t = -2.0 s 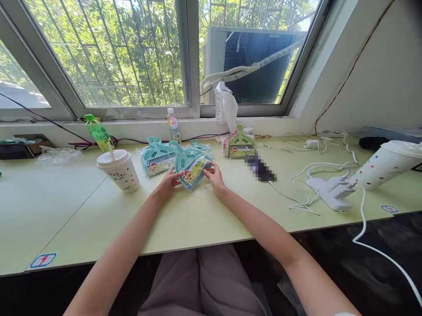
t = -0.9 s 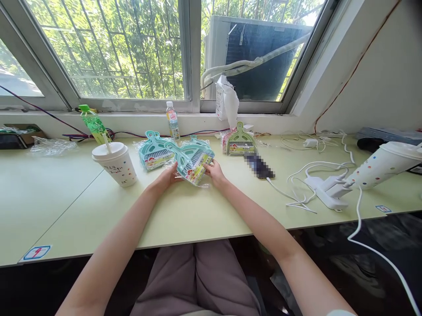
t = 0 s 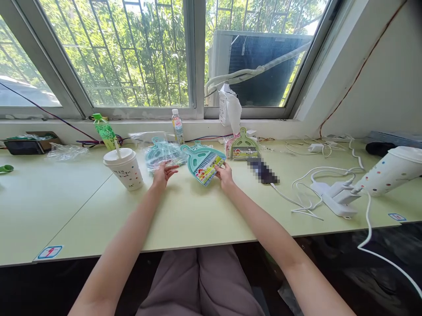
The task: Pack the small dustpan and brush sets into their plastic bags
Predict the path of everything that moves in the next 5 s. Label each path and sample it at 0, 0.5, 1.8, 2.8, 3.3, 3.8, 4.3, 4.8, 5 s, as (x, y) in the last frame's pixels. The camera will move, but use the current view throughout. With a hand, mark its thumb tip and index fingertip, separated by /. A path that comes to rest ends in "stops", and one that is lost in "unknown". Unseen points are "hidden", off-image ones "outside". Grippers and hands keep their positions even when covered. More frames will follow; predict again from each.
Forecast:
teal dustpan: (203, 163) (196, 165) (197, 182) (199, 182) (197, 193) (208, 192) (209, 188) stops
teal hand brush: (200, 162) (194, 162) (202, 178) (221, 179) (204, 192) (205, 190) (207, 187) stops
colorful label card: (210, 170) (203, 173) (219, 171) stops
clear plastic bag: (157, 153) (161, 167) stops
left hand: (169, 161)/(174, 161) (189, 170)/(192, 172) (193, 171)/(197, 167) (186, 174)/(187, 180) (191, 178)/(193, 181) (200, 181)/(197, 179) (196, 177)/(196, 179) (196, 178)/(194, 175) (197, 179)/(196, 180)
right hand: (214, 165)/(218, 161) (206, 168)/(211, 163) (203, 164)/(204, 168) (222, 167)/(225, 170) (200, 179)/(202, 176) (204, 173)/(204, 172) (262, 164)/(273, 163) (254, 171)/(267, 163) (255, 170)/(266, 164)

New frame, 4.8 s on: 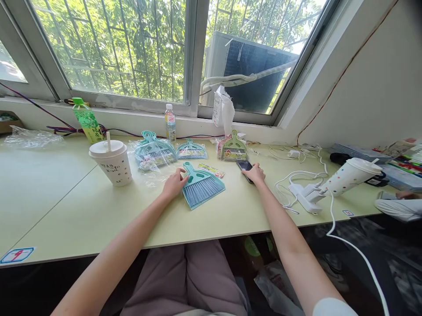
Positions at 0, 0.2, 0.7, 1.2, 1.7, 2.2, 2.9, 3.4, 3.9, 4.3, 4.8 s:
teal dustpan: (200, 186) (201, 187) (200, 188) (202, 196) (197, 193) (191, 170) (189, 169) (189, 170) (189, 170) (188, 170) (186, 167)
teal hand brush: (199, 184) (200, 185) (198, 185) (201, 193) (196, 191) (190, 168) (188, 167) (188, 168) (188, 168) (187, 168) (185, 165)
colorful label card: (212, 169) (212, 169) (212, 169) (212, 169) (212, 169) (214, 174) (217, 180) (215, 183) (216, 178) (217, 169) (206, 164)
left hand: (189, 176)/(186, 173) (190, 177)/(188, 178) (190, 177)/(189, 176) (198, 179)/(199, 179) (195, 178)/(194, 177) (188, 171)/(185, 166) (185, 169)/(180, 165) (185, 169)/(180, 165) (186, 170)/(181, 165) (186, 169)/(180, 165) (191, 173)/(183, 163)
right hand: (243, 171)/(254, 165) (243, 171)/(253, 166) (225, 165)/(226, 160) (198, 178)/(200, 181) (196, 174)/(197, 177) (215, 172)/(212, 169) (211, 180)/(210, 174) (209, 181)/(210, 173) (213, 179)/(208, 175) (213, 166)/(218, 154) (204, 164)/(203, 163)

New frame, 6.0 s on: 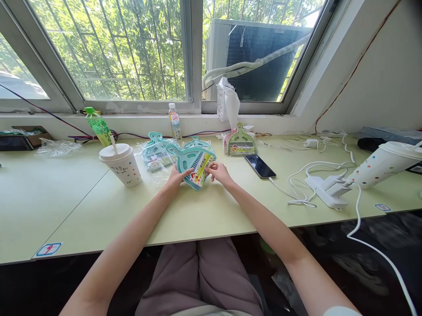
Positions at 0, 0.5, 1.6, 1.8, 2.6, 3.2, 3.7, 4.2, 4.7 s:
teal dustpan: (193, 165) (192, 163) (194, 164) (195, 163) (202, 164) (198, 167) (199, 163) stops
teal hand brush: (191, 162) (189, 161) (192, 161) (192, 161) (199, 162) (196, 165) (196, 161) (194, 159) (195, 157)
colorful label card: (202, 170) (200, 166) (202, 168) (204, 167) (211, 167) (207, 170) (206, 166) stops
clear plastic bag: (157, 164) (157, 164) (157, 164) (157, 164) (159, 161) (159, 154) (172, 147) (178, 143) (181, 149)
left hand: (194, 169)/(189, 162) (193, 169)/(188, 161) (196, 172)/(189, 161) (195, 170)/(189, 160) (174, 171)/(178, 173) (169, 169)/(172, 167) (171, 161)/(174, 161) (167, 154)/(157, 148) (179, 160)/(180, 156)
right hand: (203, 168)/(210, 170) (209, 158)/(211, 167) (202, 169)/(205, 164) (203, 168)/(207, 163) (212, 167)/(214, 163) (209, 170)/(211, 165) (207, 167)/(210, 162) stops

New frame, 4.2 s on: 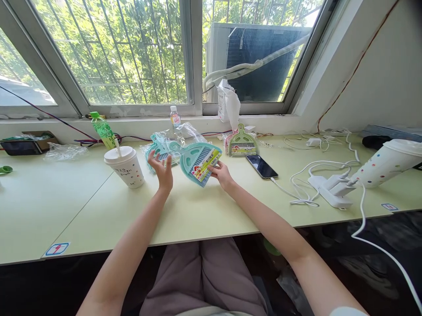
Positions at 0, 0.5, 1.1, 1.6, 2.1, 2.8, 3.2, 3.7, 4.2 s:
teal dustpan: (198, 162) (200, 161) (200, 161) (200, 162) (200, 161) (200, 159) (200, 159) (201, 159) (204, 156)
teal hand brush: (196, 160) (197, 158) (198, 158) (198, 159) (198, 159) (198, 157) (198, 156) (199, 156) (202, 153)
clear plastic bag: (180, 145) (183, 150) (190, 153) (194, 156) (196, 156) (200, 158) (200, 159) (201, 159) (204, 157)
left hand: (170, 156)/(160, 150) (182, 161)/(182, 157) (191, 167)/(191, 162) (194, 170)/(192, 164) (194, 170)/(192, 164) (198, 171)/(200, 167) (200, 174)/(198, 168) (200, 175)/(201, 168) (197, 169)/(200, 162)
right hand: (206, 166)/(210, 162) (208, 165)/(212, 161) (208, 164)/(211, 162) (209, 167)/(219, 160) (207, 167)/(210, 163) stops

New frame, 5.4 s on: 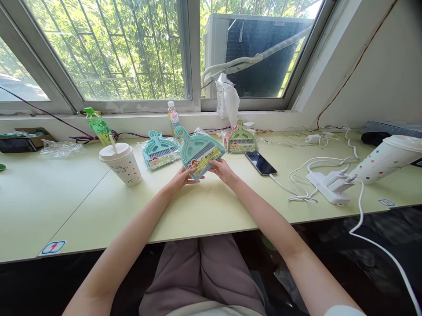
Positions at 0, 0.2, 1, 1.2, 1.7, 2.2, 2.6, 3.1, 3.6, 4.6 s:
teal dustpan: (200, 153) (200, 153) (193, 156) (192, 155) (195, 159) (197, 160) (200, 161) (199, 155) (232, 140) (245, 139)
teal hand brush: (198, 150) (198, 150) (191, 153) (190, 153) (193, 156) (196, 157) (198, 158) (199, 153) (232, 137) (245, 136)
colorful label card: (205, 161) (205, 161) (197, 161) (195, 159) (197, 163) (200, 166) (202, 168) (200, 164) (234, 149) (245, 147)
clear plastic bag: (200, 154) (201, 155) (194, 157) (194, 157) (195, 160) (198, 162) (200, 163) (199, 157) (233, 142) (245, 141)
left hand: (198, 169)/(197, 163) (198, 170)/(197, 162) (186, 167)/(188, 162) (182, 166)/(184, 161) (187, 168)/(190, 164) (192, 173)/(193, 165) (194, 169)/(193, 160) (190, 165)/(189, 162) (177, 163)/(177, 159) (174, 168)/(173, 164)
right hand: (208, 161)/(208, 158) (208, 161)/(208, 158) (215, 159)/(212, 161) (216, 160)/(214, 149) (213, 156)/(211, 157) (213, 158)/(213, 158) (213, 163)/(213, 159) (211, 164)/(215, 158) (243, 148)/(246, 142) (256, 147)/(259, 142)

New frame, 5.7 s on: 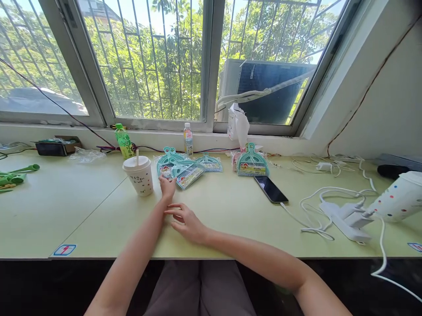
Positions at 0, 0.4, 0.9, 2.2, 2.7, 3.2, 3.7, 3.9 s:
bagged teal dustpan and brush set: (186, 172) (188, 176) (194, 178) (195, 179) (198, 173) (203, 172) (204, 176) (203, 177)
left hand: (176, 177)/(167, 171) (178, 179)/(169, 175) (184, 181)/(180, 178) (187, 182)/(179, 177) (186, 180)/(179, 173) (190, 181)/(186, 172) (186, 174)/(187, 174) (178, 169)/(180, 169)
right hand: (171, 226)/(162, 214) (172, 225)/(164, 204) (177, 220)/(164, 204) (179, 215)/(166, 210) (209, 180)/(205, 184) (211, 177)/(212, 179) (211, 179)/(215, 176) (208, 180)/(212, 177)

